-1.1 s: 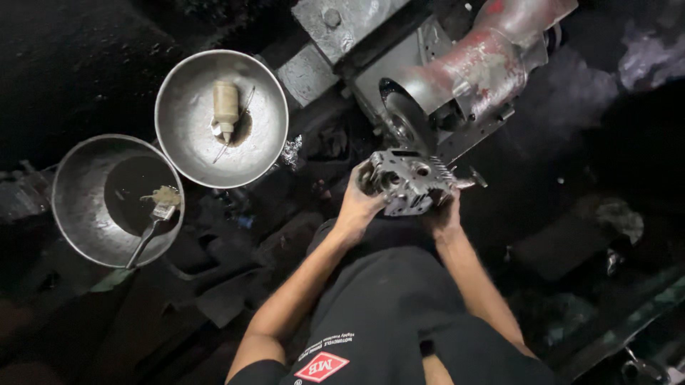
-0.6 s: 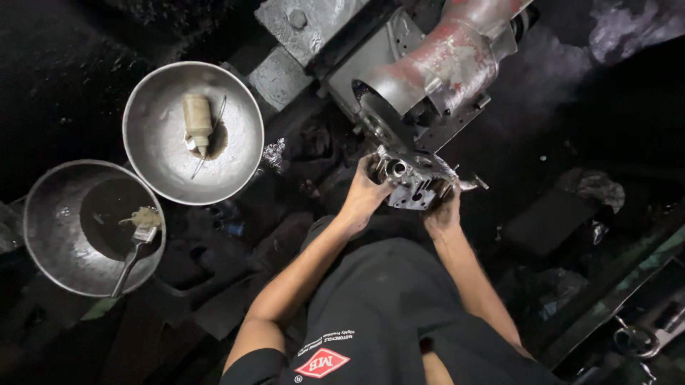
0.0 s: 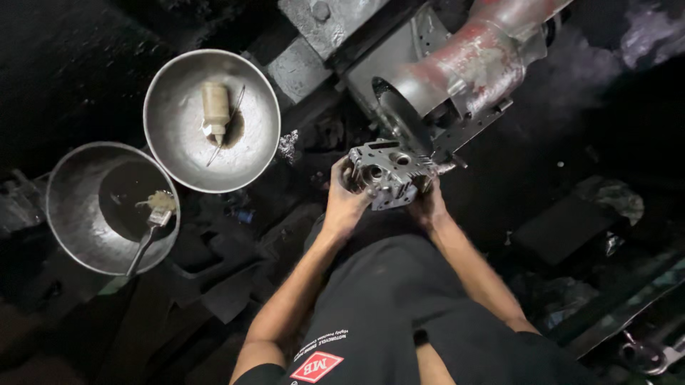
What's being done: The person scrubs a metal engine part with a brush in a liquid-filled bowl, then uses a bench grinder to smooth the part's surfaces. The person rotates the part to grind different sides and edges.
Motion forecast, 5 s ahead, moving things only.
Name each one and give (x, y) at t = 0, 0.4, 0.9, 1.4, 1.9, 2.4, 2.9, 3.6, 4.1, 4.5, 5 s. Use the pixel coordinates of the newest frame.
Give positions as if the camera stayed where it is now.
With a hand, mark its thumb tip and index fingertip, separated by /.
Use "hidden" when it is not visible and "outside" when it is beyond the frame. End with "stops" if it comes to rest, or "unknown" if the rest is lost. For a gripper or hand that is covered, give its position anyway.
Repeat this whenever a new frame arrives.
metal engine cylinder head: (390, 176) (424, 187) (485, 223) (423, 199) (418, 187) (492, 201) (459, 211) (425, 192) (471, 216) (378, 211) (413, 196)
left hand: (380, 187)/(355, 156) (406, 187)/(395, 159) (437, 238)/(459, 183) (398, 199)/(394, 173) (393, 185)/(390, 163) (447, 197)/(456, 170) (410, 238)/(427, 185) (399, 193)/(398, 176) (426, 228)/(436, 174) (333, 184)/(359, 181) (402, 199)/(390, 172)
right hand: (433, 168)/(408, 161) (464, 191)/(441, 176) (479, 274)/(519, 249) (463, 179)/(431, 172) (461, 174)/(426, 168) (535, 229)/(513, 195) (497, 237)/(483, 187) (461, 190)/(440, 177) (522, 238)/(495, 214) (447, 238)/(438, 209) (421, 223)/(436, 181)

